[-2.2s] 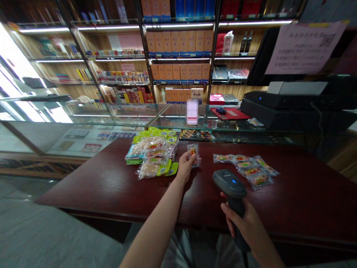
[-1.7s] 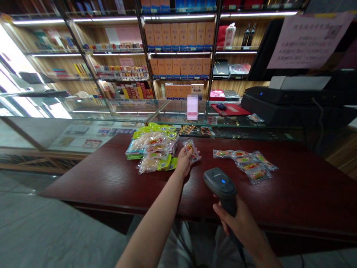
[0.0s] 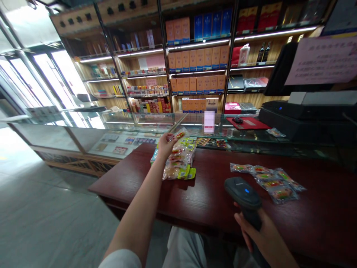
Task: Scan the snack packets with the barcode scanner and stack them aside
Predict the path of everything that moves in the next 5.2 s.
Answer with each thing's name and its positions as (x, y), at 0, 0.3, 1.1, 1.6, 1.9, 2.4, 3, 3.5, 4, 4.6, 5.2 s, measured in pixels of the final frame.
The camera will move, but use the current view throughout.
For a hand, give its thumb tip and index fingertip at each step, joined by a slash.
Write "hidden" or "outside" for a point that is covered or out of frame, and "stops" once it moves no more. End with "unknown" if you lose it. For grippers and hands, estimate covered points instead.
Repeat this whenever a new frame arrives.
dark gray handheld barcode scanner: (246, 201) (242, 197) (242, 196) (267, 201) (282, 203) (268, 188) (254, 159) (242, 162) (240, 169) (253, 160) (252, 161)
small clear snack packet: (178, 136) (174, 140) (176, 144) hidden hidden hidden hidden hidden hidden hidden hidden
small clear snack packet: (241, 168) (241, 168) (241, 168) (241, 168) (249, 165) (231, 166) (220, 160) (211, 158) (208, 158) (207, 159) (197, 148)
left hand: (178, 139)/(174, 136) (175, 142)/(173, 139) (180, 142)/(180, 137) (233, 163)/(236, 159) (245, 169)/(244, 162) (233, 174)/(230, 165) (221, 160)/(211, 153) (211, 153)/(208, 153) (207, 154)/(204, 154) (205, 153)/(204, 154) (203, 150)/(195, 143)
right hand: (234, 212)/(236, 208) (231, 207)/(233, 204) (231, 206)/(233, 203) (255, 207)/(254, 205) (270, 208)/(267, 205) (258, 193)/(256, 190) (245, 157)/(244, 158) (237, 169)/(239, 167) (236, 177)/(239, 176) (247, 165)/(243, 162) (243, 167)/(240, 162)

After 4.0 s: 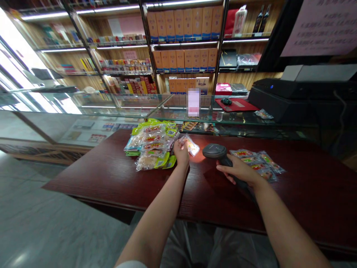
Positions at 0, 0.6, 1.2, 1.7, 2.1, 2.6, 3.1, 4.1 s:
dark gray handheld barcode scanner: (220, 158) (235, 148) (234, 149) (232, 150) (231, 149) (232, 148) (241, 143) (333, 162)
small clear snack packet: (190, 145) (188, 147) (175, 135) (146, 120) (149, 124) (151, 127) hidden hidden
left hand: (188, 142)/(185, 141) (185, 141)/(185, 141) (181, 138)/(173, 130) (144, 120)/(138, 115) (147, 121)/(143, 118) (148, 123)/(146, 119) (196, 132)/(195, 127) (289, 179)/(280, 159)
right hand: (215, 167)/(219, 165) (228, 154)/(224, 150) (223, 156)/(221, 151) (223, 156)/(222, 151) (221, 155)/(221, 151) (223, 155)/(223, 149) (231, 148)/(231, 145) (317, 163)/(310, 156)

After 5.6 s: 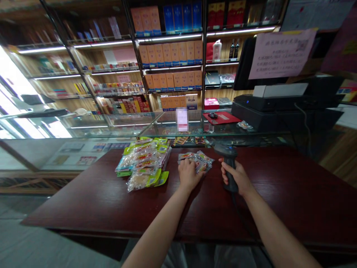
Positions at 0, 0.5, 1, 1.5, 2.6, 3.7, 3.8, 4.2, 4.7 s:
dark gray handheld barcode scanner: (228, 159) (223, 164) (214, 169) stops
small clear snack packet: (192, 163) (188, 154) (182, 157) (182, 155) (181, 157) (180, 158) (180, 158) (181, 158) (183, 158)
small clear snack packet: (200, 167) (193, 167) stops
left hand: (205, 173)/(197, 169) (189, 160)/(184, 162) (188, 161)/(186, 163) (188, 161)/(185, 163) (186, 160)/(180, 153) stops
right hand: (221, 163)/(221, 161) (217, 169)/(215, 166) (208, 181)/(208, 177) stops

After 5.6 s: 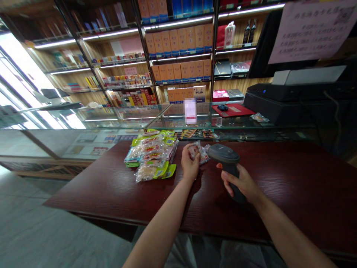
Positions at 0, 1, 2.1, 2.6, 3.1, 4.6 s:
small clear snack packet: (194, 151) (185, 143) (150, 137) hidden hidden hidden
small clear snack packet: (204, 159) (204, 159) (204, 159) (204, 159) (206, 159) (198, 154)
left hand: (198, 155)/(193, 146) (190, 148)/(185, 144) (144, 136)/(146, 134) (179, 139)/(181, 135) (206, 165)/(201, 159) (199, 152)/(198, 148)
right hand: (220, 172)/(219, 168) (225, 167)/(224, 165) (223, 167)/(222, 166) (225, 166)/(223, 163) (225, 164)/(222, 161) (221, 169)/(217, 164)

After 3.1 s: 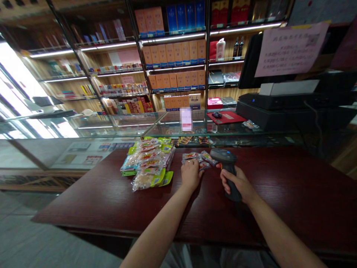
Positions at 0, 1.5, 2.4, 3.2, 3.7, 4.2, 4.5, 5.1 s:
small clear snack packet: (203, 165) (195, 161) (190, 160) (186, 149) (146, 142) (148, 147) (151, 147) hidden
left hand: (203, 172)/(198, 166) (196, 159)/(194, 155) (192, 159)/(188, 154) (192, 155)/(185, 149) (144, 143)/(141, 141) (142, 146)/(145, 143) (150, 142)/(152, 139) (193, 163)/(193, 162)
right hand: (221, 170)/(218, 167) (216, 175)/(213, 171) (216, 177)/(216, 174) (219, 174)/(218, 171) (219, 175)/(218, 173) (218, 174)/(218, 172) (218, 174)/(218, 171) (221, 170)/(219, 168)

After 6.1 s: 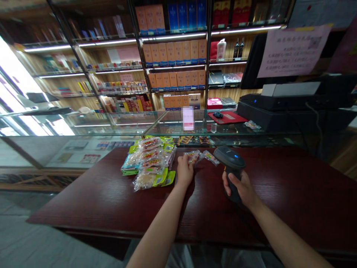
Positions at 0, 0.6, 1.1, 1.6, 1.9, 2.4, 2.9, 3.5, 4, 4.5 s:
dark gray handheld barcode scanner: (231, 165) (221, 168) stops
left hand: (192, 162)/(192, 160) (193, 155)/(191, 151) (195, 158)/(190, 155) (193, 159)/(190, 155) (193, 159)/(189, 155) (192, 158)/(184, 153) (193, 158)/(185, 153) (193, 159)/(186, 152) (193, 159)/(185, 153) (199, 162)/(193, 155)
right hand: (227, 173)/(227, 182) (215, 177)/(212, 172) (215, 179)/(213, 174) (216, 177)/(216, 176) (216, 179)/(216, 178) (216, 180)/(215, 175) (215, 180)/(214, 176) (215, 180)/(216, 178) (215, 181)/(215, 178) (215, 179)/(217, 176)

